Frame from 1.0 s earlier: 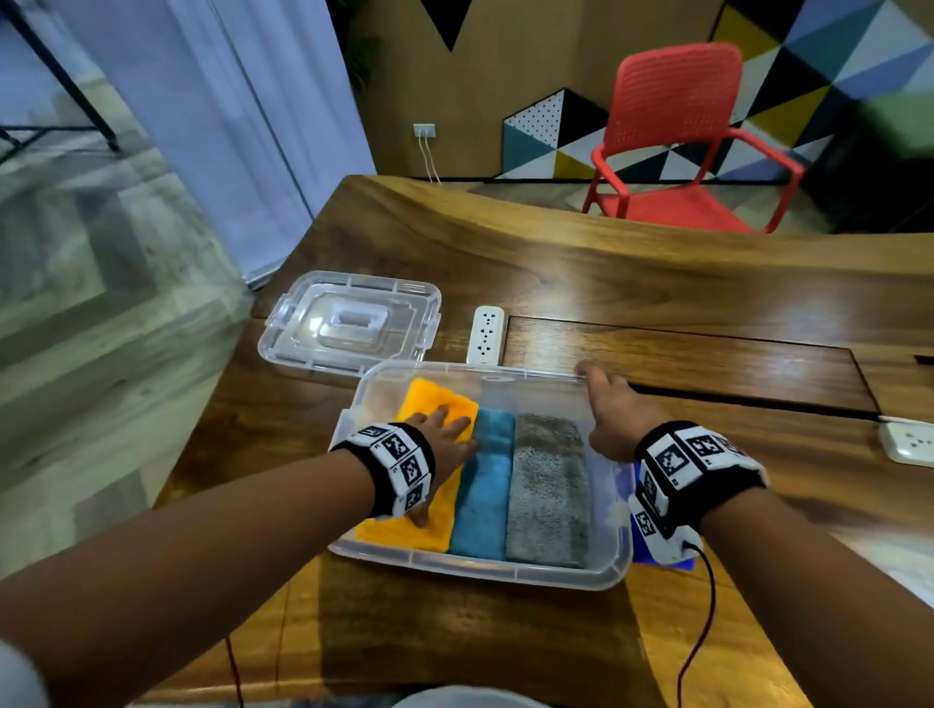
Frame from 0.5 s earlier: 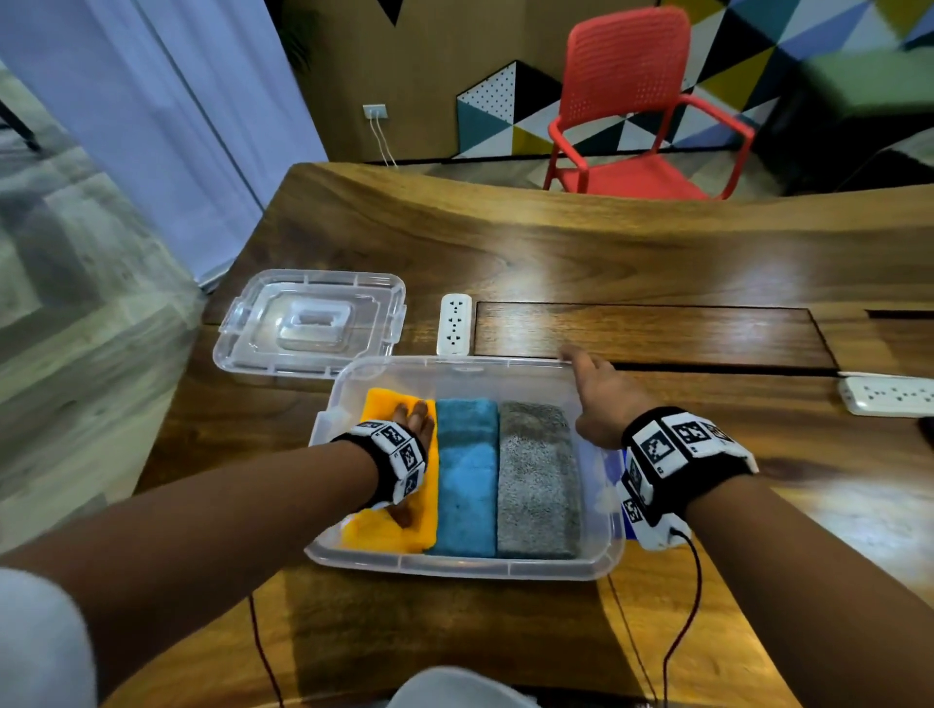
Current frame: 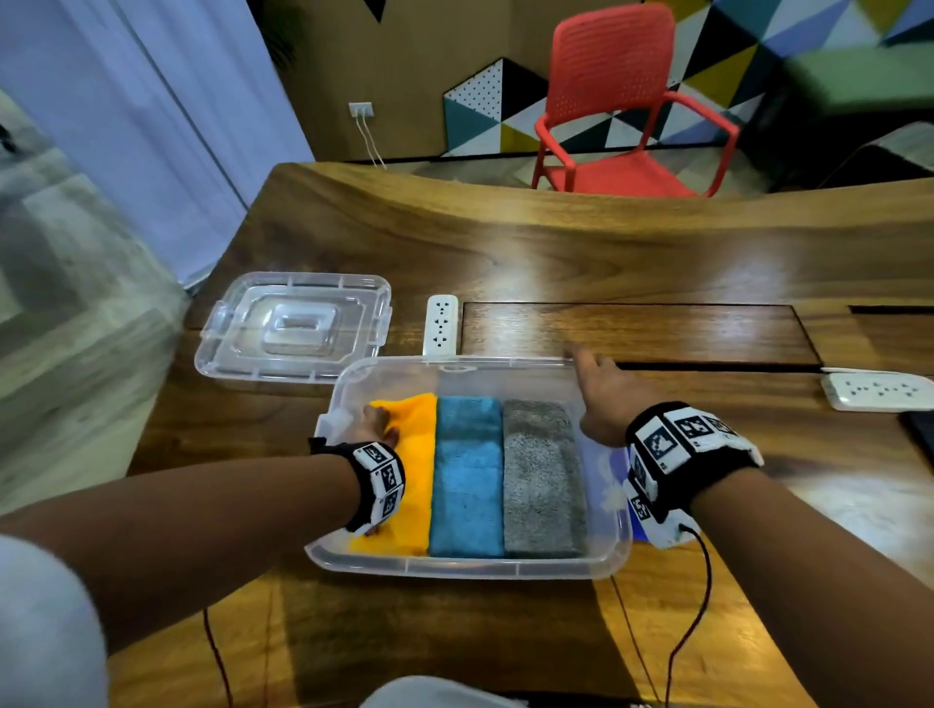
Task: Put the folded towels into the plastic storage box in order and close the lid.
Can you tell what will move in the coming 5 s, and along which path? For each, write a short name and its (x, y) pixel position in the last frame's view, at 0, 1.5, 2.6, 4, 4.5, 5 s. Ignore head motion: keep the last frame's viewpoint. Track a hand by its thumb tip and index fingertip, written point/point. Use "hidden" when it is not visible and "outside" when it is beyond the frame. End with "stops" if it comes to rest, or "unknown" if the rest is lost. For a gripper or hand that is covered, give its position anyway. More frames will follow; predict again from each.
folded yellow towel: (400, 474) (387, 461) stops
folded dark blue towel: (633, 511) (698, 512) (490, 428) (462, 454) stops
left hand: (417, 462)/(408, 414) (682, 519)/(639, 450) (473, 427)/(437, 369) (252, 314)/(252, 326) (218, 339)/(213, 335) (217, 355)/(205, 349)
right hand: (597, 417)/(566, 349) (692, 520)/(686, 462) (512, 428)/(524, 359) (369, 294)/(379, 302) (357, 304)/(361, 310) (370, 327)/(366, 317)

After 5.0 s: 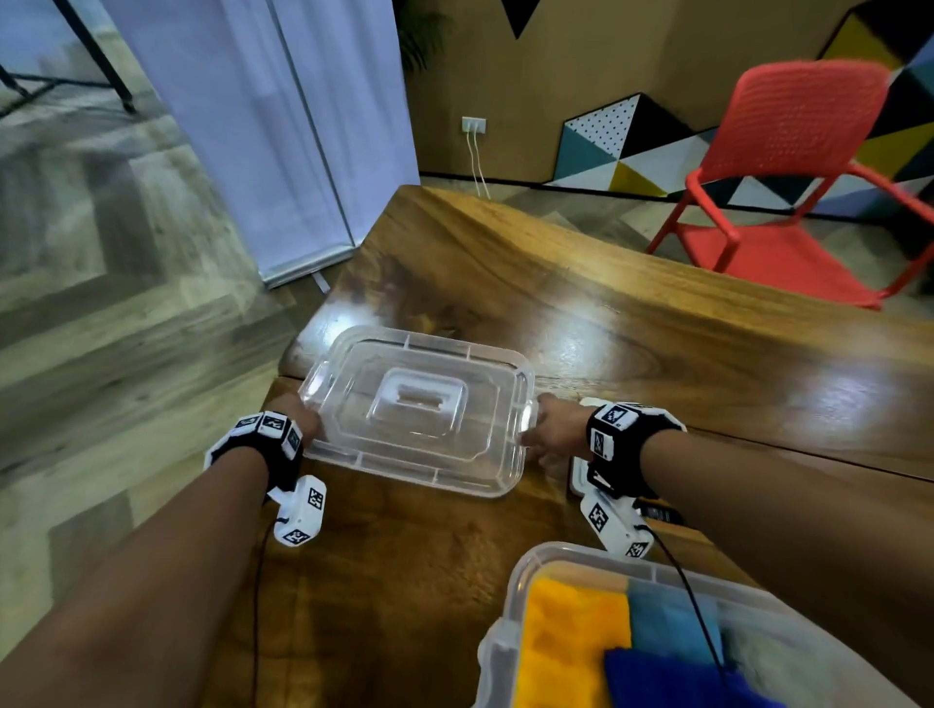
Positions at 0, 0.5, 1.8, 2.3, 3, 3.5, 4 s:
clear plastic box lid: (417, 407) (521, 337) outside outside (701, 690) (703, 696) outside
left hand: (317, 424)/(302, 410) (361, 373)/(374, 349) outside/(506, 636) outside/(544, 655) (507, 608)/(492, 608) (534, 633)/(493, 605) (549, 651)/(506, 567)
right hand: (519, 440)/(518, 428) (685, 395)/(689, 335) outside outside outside outside outside

